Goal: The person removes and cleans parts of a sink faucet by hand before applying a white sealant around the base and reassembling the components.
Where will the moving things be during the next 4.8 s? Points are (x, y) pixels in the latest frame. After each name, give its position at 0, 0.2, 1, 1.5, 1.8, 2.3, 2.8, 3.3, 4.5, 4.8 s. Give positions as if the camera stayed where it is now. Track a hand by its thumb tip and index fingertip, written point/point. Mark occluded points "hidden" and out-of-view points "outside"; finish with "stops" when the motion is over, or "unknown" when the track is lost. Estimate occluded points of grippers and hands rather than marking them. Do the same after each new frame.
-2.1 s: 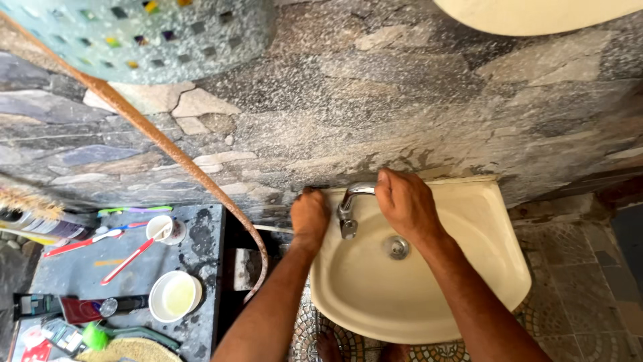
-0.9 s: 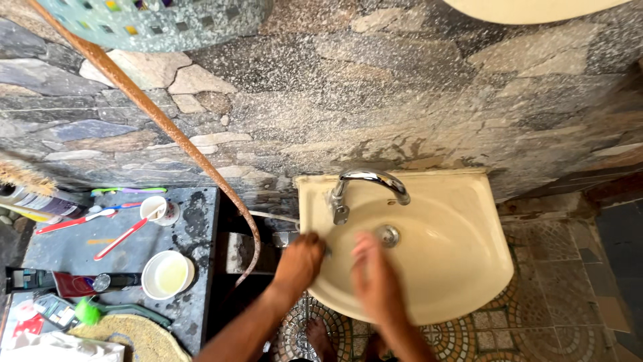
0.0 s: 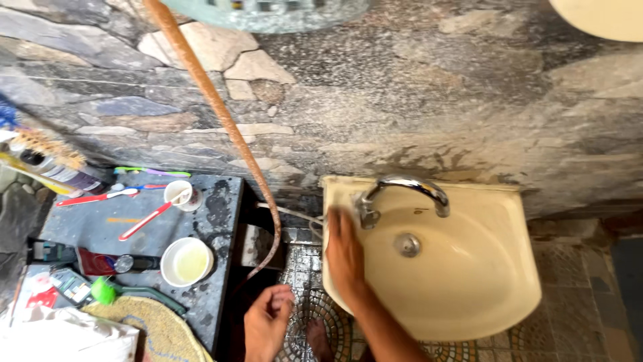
steel wool scrubber: hidden hidden hidden (432, 284) (374, 277) (393, 297) (474, 269) (489, 222) (487, 207) (482, 217)
left hand: (290, 300)/(289, 287) (289, 304)/(287, 294) (305, 283)/(304, 273) (339, 253)/(336, 245) (383, 220)/(363, 214) (375, 220)/(362, 211) (371, 217)/(358, 209) (372, 219)/(358, 212) (371, 228)/(355, 219) (373, 226)/(358, 218)
right hand: (338, 235)/(334, 209) (340, 227)/(330, 202) (447, 312)/(447, 302) (422, 287)/(421, 282) (383, 280)/(382, 276) (394, 306)/(384, 289) (474, 279)/(462, 270) (487, 225)/(492, 215) (495, 219)/(492, 201) (481, 221)/(485, 213)

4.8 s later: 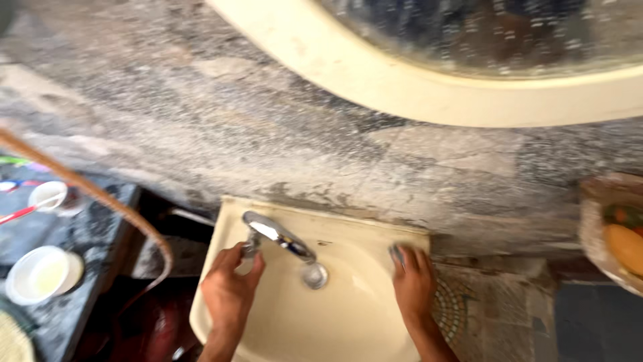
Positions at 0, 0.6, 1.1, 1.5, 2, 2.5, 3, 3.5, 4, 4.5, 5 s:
steel wool scrubber: (397, 253) (330, 271) (313, 264) (325, 272) (297, 242) (270, 214) (332, 240) (287, 228) (259, 240) (229, 254) (236, 236)
left hand: (258, 255)/(243, 245) (260, 254)/(245, 244) (253, 251)/(242, 248) (257, 253)/(243, 247) (259, 256)/(244, 246) (254, 260)/(240, 249) (256, 261)/(241, 250) (251, 260)/(237, 252) (256, 256)/(245, 242) (217, 271)/(223, 248) (250, 227)/(258, 219)
right hand: (396, 258)/(400, 250) (325, 268)/(328, 258) (320, 249)/(307, 250) (319, 268)/(325, 261) (278, 243)/(273, 222) (273, 239)/(264, 219) (334, 253)/(330, 242) (291, 237)/(289, 225) (277, 243)/(276, 238) (230, 268)/(240, 249) (305, 308)/(301, 305)

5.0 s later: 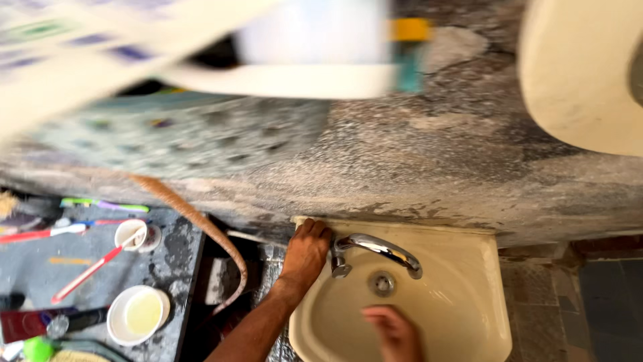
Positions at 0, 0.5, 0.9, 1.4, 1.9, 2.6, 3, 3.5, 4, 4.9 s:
steel wool scrubber: (310, 256) (314, 238) (326, 236) (328, 233) (331, 231) (330, 235) hidden hidden hidden (334, 233)
left hand: (320, 245)/(327, 237) (320, 241)/(313, 228) (324, 253)/(327, 242) (328, 242)/(326, 238) (325, 239)/(327, 233) (328, 244)/(329, 239) (327, 241)/(328, 239) (331, 244)/(338, 235) (327, 240)/(331, 233) (326, 237)/(324, 231)
right hand: (375, 319)/(369, 316) (444, 271)/(435, 266) (428, 236)/(418, 235) (396, 230)/(388, 221) (384, 235)/(383, 220) (380, 244)/(380, 231) (378, 248)/(379, 233) (382, 237)/(384, 228) stops

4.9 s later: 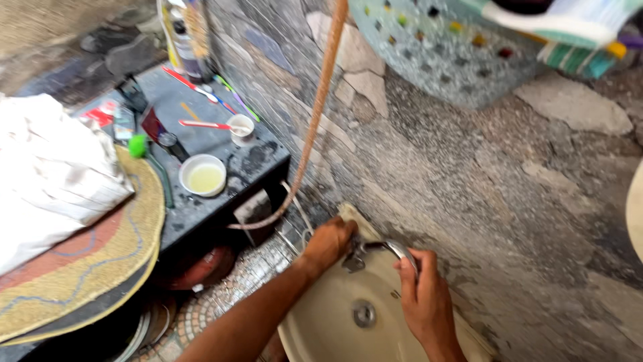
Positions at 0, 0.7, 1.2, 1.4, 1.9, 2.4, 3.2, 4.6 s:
steel wool scrubber: (354, 239) hidden hidden hidden (349, 249) (363, 323) (359, 286) (226, 166)
left hand: (346, 237)/(348, 232) (351, 235)/(349, 237) (344, 250)/(344, 249) (348, 242)/(348, 241) (344, 250)/(342, 249) (367, 334)/(373, 311) (356, 274)/(347, 255) (247, 231)/(242, 220)
right hand: (404, 262)/(409, 256) (402, 263)/(408, 259) (402, 263)/(408, 258) (399, 269)/(405, 263) (405, 270)/(416, 252) (360, 337)/(367, 306) (356, 291)/(360, 276) (227, 170)/(224, 154)

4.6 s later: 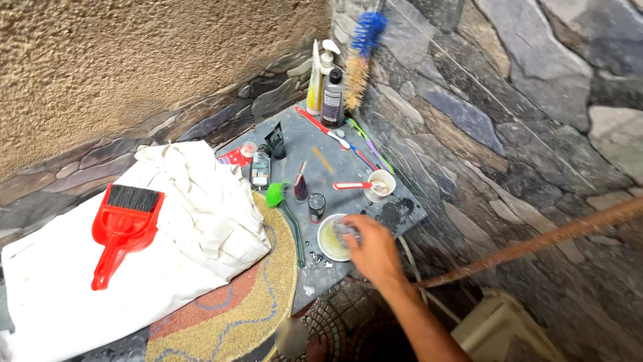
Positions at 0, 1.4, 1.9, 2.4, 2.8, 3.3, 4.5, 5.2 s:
steel wool scrubber: (347, 231) hidden hidden outside (475, 356) outside (476, 342) (468, 346)
left hand: (359, 305)/(350, 288) outside/(468, 343) outside/(479, 352) outside (464, 355)/(468, 342) outside/(477, 355) (465, 348)/(472, 323) (469, 342)/(462, 339)
right hand: (346, 236)/(345, 218) (466, 361)/(472, 338) outside/(477, 352) outside outside outside outside outside

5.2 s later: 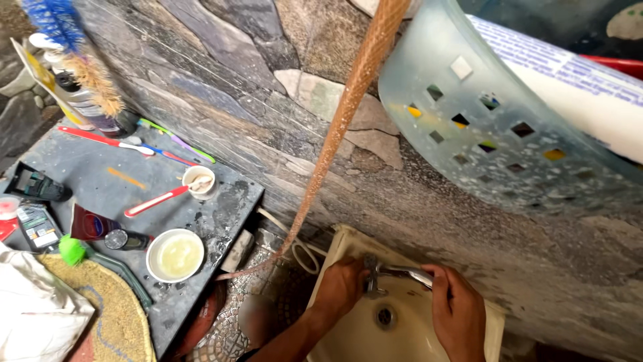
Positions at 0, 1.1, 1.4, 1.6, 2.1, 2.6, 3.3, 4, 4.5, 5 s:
steel wool scrubber: (368, 274) (369, 285) (368, 292) (372, 289) (360, 272) (385, 317) (373, 295) (399, 259) hidden hidden
left hand: (367, 270)/(362, 270) (372, 305)/(364, 290) (383, 315)/(366, 282) (379, 308)/(370, 278) (378, 285)/(365, 283) (390, 343)/(387, 321) (357, 300)/(356, 292) (375, 288)/(370, 283) (355, 270)/(352, 266) (331, 286)/(330, 281)
right hand: (439, 270)/(428, 265) (445, 267)/(433, 267) (443, 269)/(432, 265) (450, 316)/(441, 307) (416, 355)/(407, 356) (385, 314)/(379, 311) (373, 303)/(370, 279) (396, 267)/(409, 259) (408, 277)/(397, 252) (389, 273)/(387, 267)

